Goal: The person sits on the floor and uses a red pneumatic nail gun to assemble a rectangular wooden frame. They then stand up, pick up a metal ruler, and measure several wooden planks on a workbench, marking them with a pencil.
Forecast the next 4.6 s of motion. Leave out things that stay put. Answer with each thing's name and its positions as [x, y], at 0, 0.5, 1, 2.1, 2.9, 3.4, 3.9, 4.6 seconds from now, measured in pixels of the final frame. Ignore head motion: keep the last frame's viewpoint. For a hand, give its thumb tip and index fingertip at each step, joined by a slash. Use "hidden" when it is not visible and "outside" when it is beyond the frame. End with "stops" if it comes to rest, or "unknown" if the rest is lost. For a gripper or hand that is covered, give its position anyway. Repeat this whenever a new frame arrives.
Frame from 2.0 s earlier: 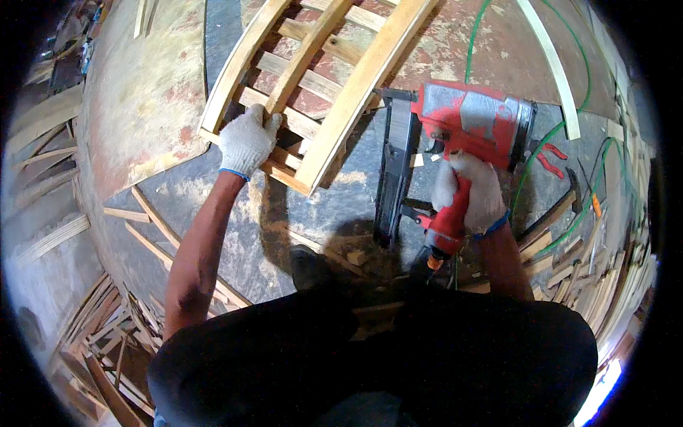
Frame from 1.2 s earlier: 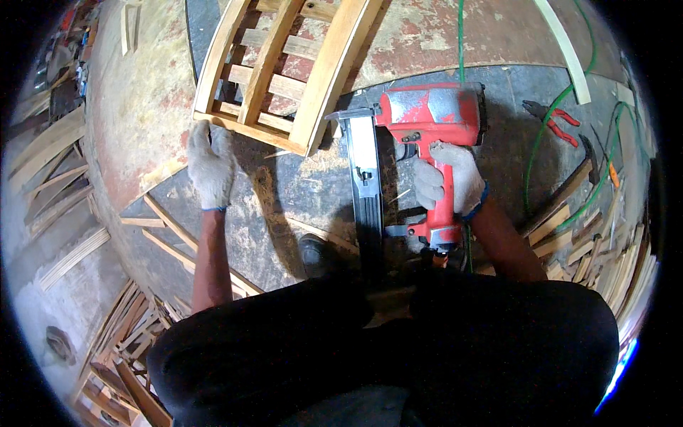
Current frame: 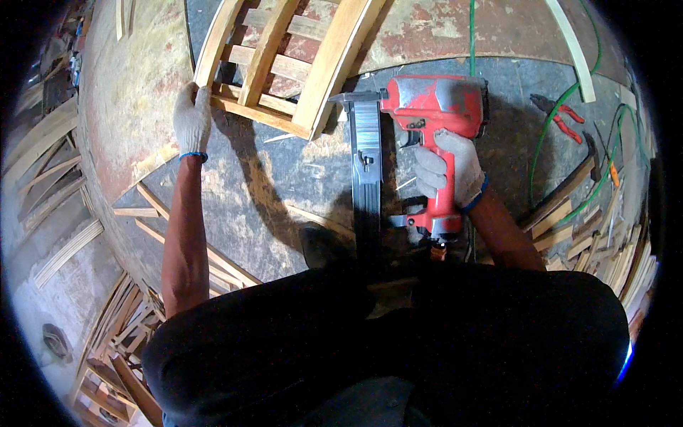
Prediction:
curved slatted wooden frame: [277, 43] [280, 44] [292, 30] outside outside outside outside outside
left hand: [203, 87]/[196, 85] [197, 87]/[198, 84] [250, 77]/[233, 67] [154, 52]/[190, 27] [144, 59]/[173, 42] [145, 60]/[174, 40] [156, 40]/[185, 30] [131, 54]/[150, 47]
right hand: [438, 127]/[451, 160] [433, 135]/[447, 168] [435, 135]/[429, 154] [553, 181]/[561, 187] [627, 139]/[599, 114] unknown

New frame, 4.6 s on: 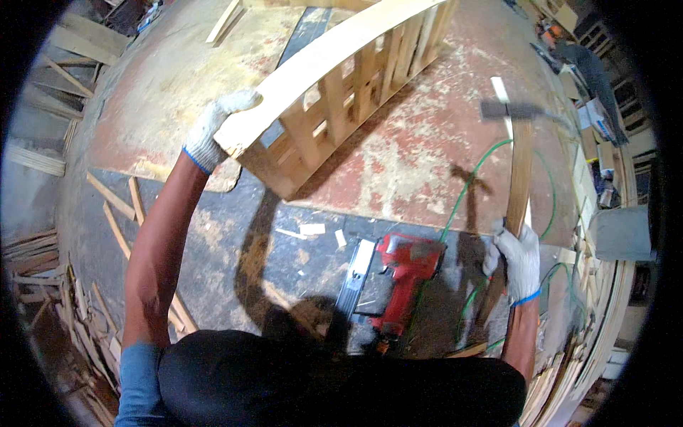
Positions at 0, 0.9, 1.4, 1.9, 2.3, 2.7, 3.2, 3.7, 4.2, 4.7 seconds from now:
curved slatted wooden frame: [331, 85] [342, 83] [347, 80] [361, 77] [373, 76] [347, 129] [327, 131] [312, 132] [357, 129] [300, 152]
wooden-handled claw hammer: [519, 187] [517, 18] [478, 90] [487, 281] [483, 284] [482, 283] [472, 268] stops
left hand: [254, 93]/[264, 99] [265, 99]/[275, 101] [264, 103]/[275, 106] [264, 110]/[273, 110] [288, 129]/[290, 125] [215, 214]/[219, 190] [273, 211]/[278, 216] [261, 191]/[284, 196] [260, 124]/[280, 120] [305, 228]/[301, 209]
right hand: [494, 228]/[495, 235] [507, 72]/[519, 83] [472, 157]/[481, 164] [462, 301]/[460, 309] [449, 302]/[445, 305] [451, 302]/[448, 301] [463, 219]/[466, 219] [434, 145]/[434, 148] [459, 225]/[446, 222] [353, 299]/[350, 294]

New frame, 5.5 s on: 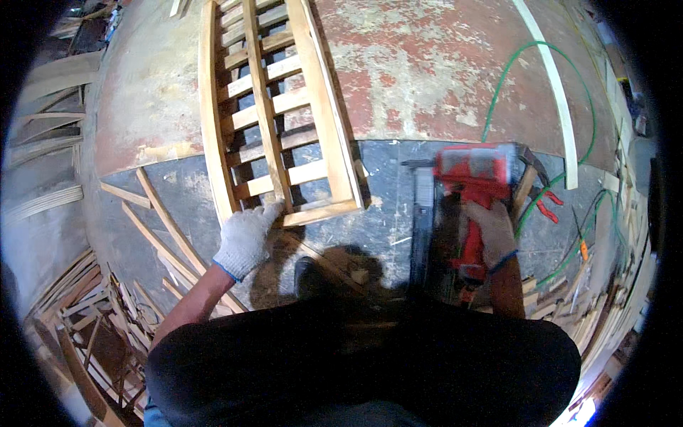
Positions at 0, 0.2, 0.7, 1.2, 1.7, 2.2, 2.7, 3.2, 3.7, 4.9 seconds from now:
curved slatted wooden frame: [267, 101] [265, 102] [272, 118] [287, 103] [317, 85] [312, 89] [312, 90] [311, 82] [333, 56] [339, 59]
red pneumatic nail gun: [464, 192] [471, 193] [466, 198] [470, 195] [471, 193] [469, 192] [470, 193] [476, 194] [521, 168] [496, 165]
left hand: [280, 229]/[279, 200] [304, 202]/[288, 169] [353, 153]/[339, 167] [373, 129]/[359, 149] [373, 116]/[405, 95] [392, 122]/[399, 115] [392, 120]/[396, 115] [397, 119]/[400, 115] [421, 66]/[424, 61] [417, 66]/[425, 61]
right hand: [466, 200]/[463, 200] [475, 197]/[470, 202] [472, 200]/[467, 207] [475, 199]/[468, 213] [474, 202]/[469, 211] [470, 204]/[468, 212] [472, 205]/[466, 212] [474, 208]/[472, 220] [515, 187]/[509, 201] [501, 182]/[487, 205]

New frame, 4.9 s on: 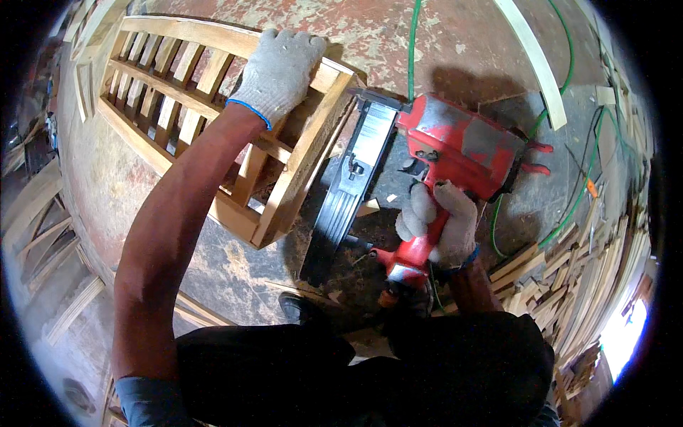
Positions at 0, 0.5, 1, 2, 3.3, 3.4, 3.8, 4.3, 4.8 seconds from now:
curved slatted wooden frame: [213, 112] [214, 110] [216, 112] [207, 105] [160, 183] [154, 184] [182, 155] [186, 152] [191, 141]
red pneumatic nail gun: [432, 169] [431, 175] [427, 179] [439, 173] [440, 190] [439, 188] [439, 194] [409, 168] [398, 144]
left hand: [305, 62]/[312, 51] [308, 60]/[313, 49] [306, 61]/[314, 49] [315, 61]/[316, 57] [189, 155]/[168, 153] [185, 154]/[165, 153] [216, 217]/[197, 184] [252, 168]/[221, 136] [262, 151]/[234, 137]
right hand: [447, 185]/[436, 217] [441, 189]/[429, 220] [439, 190]/[426, 223] [443, 181]/[434, 199] [451, 193]/[450, 204] [451, 193]/[450, 204] [447, 197]/[443, 201] [418, 178]/[415, 194] [411, 146]/[415, 176]

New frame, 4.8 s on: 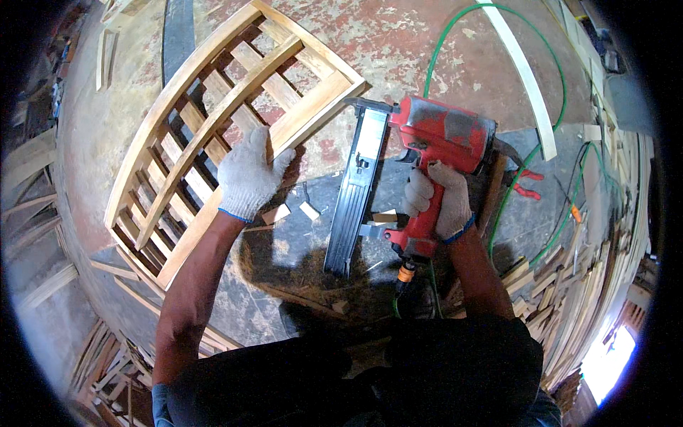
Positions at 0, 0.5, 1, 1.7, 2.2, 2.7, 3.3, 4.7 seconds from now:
curved slatted wooden frame: [219, 128] [217, 129] [216, 133] [216, 131] [218, 132] [215, 131] [212, 141] [215, 133]
red pneumatic nail gun: [425, 158] [422, 157] [421, 161] [410, 176] [399, 174] [393, 170] [387, 180] [376, 181]
left hand: [290, 151]/[262, 133] [290, 151]/[262, 135] [291, 150]/[263, 133] [240, 200]/[213, 179] [249, 208]/[220, 209] [250, 203]/[220, 201] [262, 194]/[228, 194] [260, 200]/[228, 164]
right hand: [437, 160]/[436, 188] [430, 163]/[430, 188] [421, 171]/[421, 187] [416, 183]/[416, 204] [402, 180]/[403, 196] [394, 174]/[396, 188] [393, 184]/[401, 212] [387, 182]/[380, 196]

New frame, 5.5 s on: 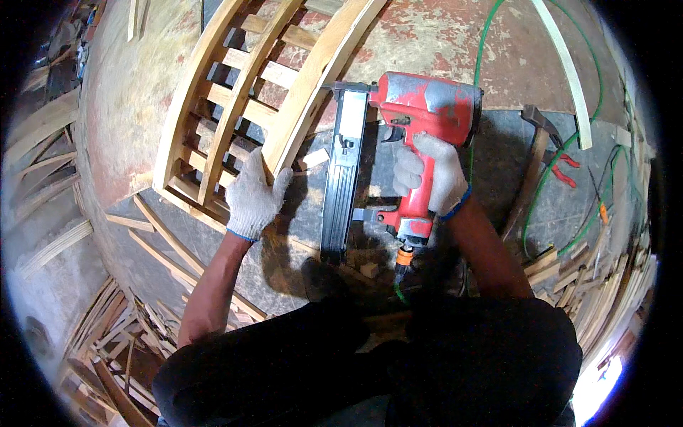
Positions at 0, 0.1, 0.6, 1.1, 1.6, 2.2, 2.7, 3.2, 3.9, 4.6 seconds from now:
curved slatted wooden frame: [254, 77] [253, 78] [245, 90] [248, 94] [253, 91] [257, 90] [258, 83] [267, 65] [260, 69] [261, 74]
red pneumatic nail gun: [409, 133] [410, 133] [408, 134] [411, 136] [411, 151] [403, 163] [420, 160] [411, 149] [412, 156] [395, 187]
left hand: [286, 169]/[260, 150] [287, 169]/[262, 151] [291, 168]/[263, 149] [290, 168]/[265, 150] [316, 151]/[287, 136] [300, 184]/[271, 168] [319, 160]/[286, 152] [315, 158]/[284, 164] [311, 159]/[283, 165] [303, 178]/[278, 167]
right hand: [418, 134]/[406, 134] [420, 133]/[405, 131] [422, 133]/[428, 164] [423, 137]/[418, 157] [426, 150]/[422, 173] [414, 161]/[424, 190] [437, 160]/[436, 187] [425, 148]/[430, 176] [429, 154]/[428, 180] [411, 191]/[388, 202]

